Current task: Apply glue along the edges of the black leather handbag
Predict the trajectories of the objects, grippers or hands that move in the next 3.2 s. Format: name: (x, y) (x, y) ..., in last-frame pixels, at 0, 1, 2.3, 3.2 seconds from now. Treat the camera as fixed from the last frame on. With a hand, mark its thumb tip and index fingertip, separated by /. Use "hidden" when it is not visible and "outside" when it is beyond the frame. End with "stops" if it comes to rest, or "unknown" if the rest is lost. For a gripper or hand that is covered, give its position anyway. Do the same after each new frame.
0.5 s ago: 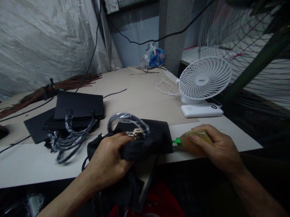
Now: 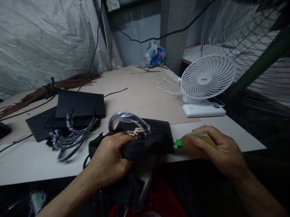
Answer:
glue bottle with green nozzle: (196, 143) (196, 150) (198, 158) (199, 153)
left hand: (130, 154)/(136, 152) (130, 154)/(142, 149) stops
right hand: (191, 137)/(191, 137) (191, 145)/(190, 143) (193, 149)/(191, 147) (195, 149)/(196, 142)

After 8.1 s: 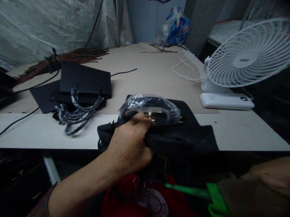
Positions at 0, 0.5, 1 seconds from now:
black leather handbag: (158, 136) (159, 137) (151, 136)

